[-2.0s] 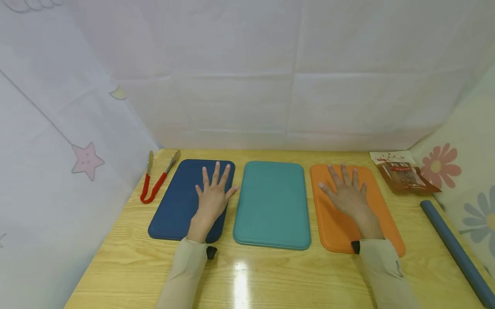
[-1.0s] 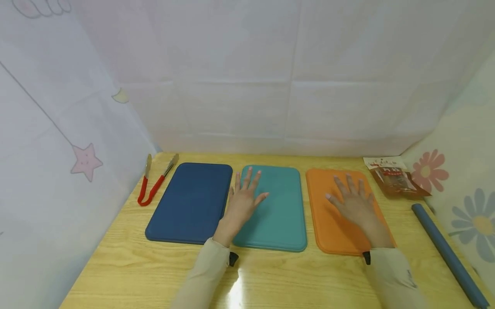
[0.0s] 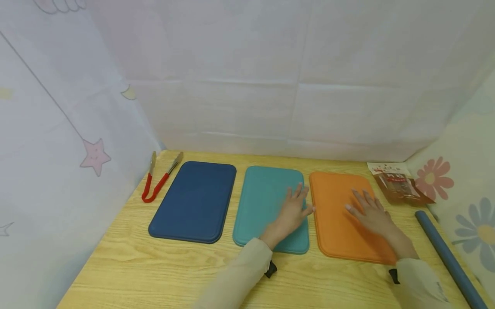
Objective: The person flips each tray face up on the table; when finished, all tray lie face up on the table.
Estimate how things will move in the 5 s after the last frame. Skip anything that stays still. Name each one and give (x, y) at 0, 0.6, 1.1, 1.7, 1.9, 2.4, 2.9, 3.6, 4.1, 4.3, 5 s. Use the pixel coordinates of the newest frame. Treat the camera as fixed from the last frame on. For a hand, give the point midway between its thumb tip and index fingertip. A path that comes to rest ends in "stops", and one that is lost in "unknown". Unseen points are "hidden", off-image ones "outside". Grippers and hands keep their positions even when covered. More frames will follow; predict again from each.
orange tray: (350, 215) (350, 215) (350, 215) (353, 216) (353, 216) (356, 214) (358, 212) (355, 207) (352, 204) (352, 203) (345, 198)
left hand: (306, 197) (324, 209) (320, 215) (320, 216) (320, 215) (320, 214) (319, 211) (326, 219) (336, 236) (339, 237) (343, 229)
right hand: (343, 198) (354, 204) (355, 205) (363, 203) (367, 204) (383, 197) (388, 194) (381, 179) (375, 173) (372, 170) (356, 161)

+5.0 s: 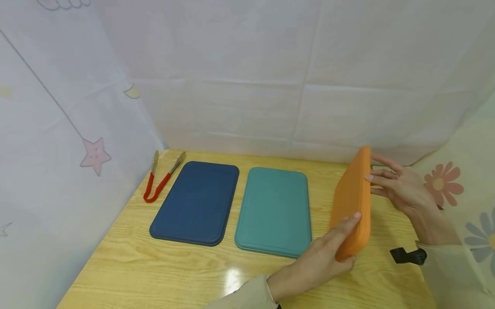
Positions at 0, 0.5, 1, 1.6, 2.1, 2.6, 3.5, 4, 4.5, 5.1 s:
orange tray: (352, 204) (352, 201) (351, 200) (338, 205) (343, 215) (349, 223) (361, 226) stops
left hand: (349, 237) (356, 232) (354, 228) (327, 205) (316, 190) (311, 200) (316, 212) (316, 219) (291, 209) (249, 211)
right hand: (363, 166) (362, 165) (354, 198) (345, 216) (352, 220) (370, 220) (385, 214) (387, 213) (374, 208) (301, 201)

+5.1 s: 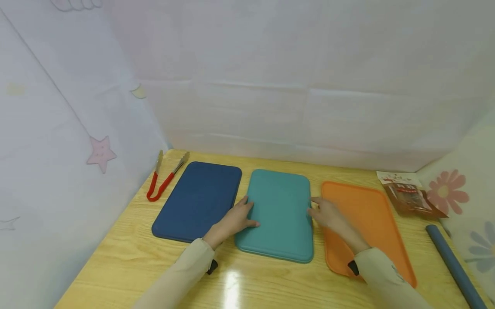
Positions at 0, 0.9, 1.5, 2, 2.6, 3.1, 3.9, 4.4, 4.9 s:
teal tray: (278, 214) (277, 213) (279, 210) (282, 208) (287, 205) (287, 199) (284, 187) (274, 195) (273, 201)
left hand: (250, 213) (251, 211) (251, 207) (255, 224) (257, 239) (257, 239) (273, 214) (250, 203) (236, 195)
right hand: (303, 204) (302, 200) (309, 193) (310, 187) (309, 175) (304, 165) (293, 168) (288, 203) (296, 207)

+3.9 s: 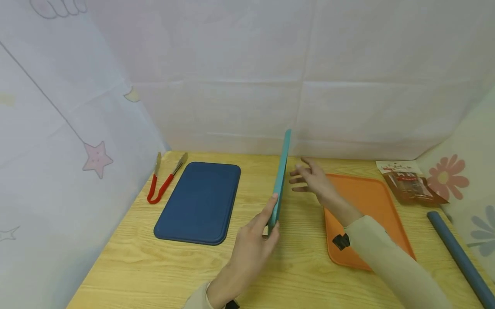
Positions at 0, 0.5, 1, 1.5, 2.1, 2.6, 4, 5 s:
teal tray: (280, 185) (272, 192) (272, 198) (275, 207) (280, 211) stops
left hand: (271, 211) (247, 201) (233, 194) (236, 190) (239, 205) (242, 208) (177, 193) (177, 193)
right hand: (290, 164) (288, 198) (296, 202) (302, 203) (308, 200) (310, 200) (226, 188) (225, 189)

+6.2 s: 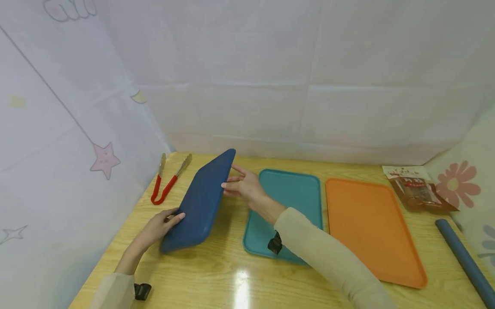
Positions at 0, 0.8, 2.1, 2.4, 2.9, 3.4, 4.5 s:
left hand: (175, 212) (179, 242) (173, 239) (170, 235) (167, 227) (145, 196) unknown
right hand: (220, 175) (215, 166) (219, 195) (221, 209) (225, 208) (229, 207) unknown

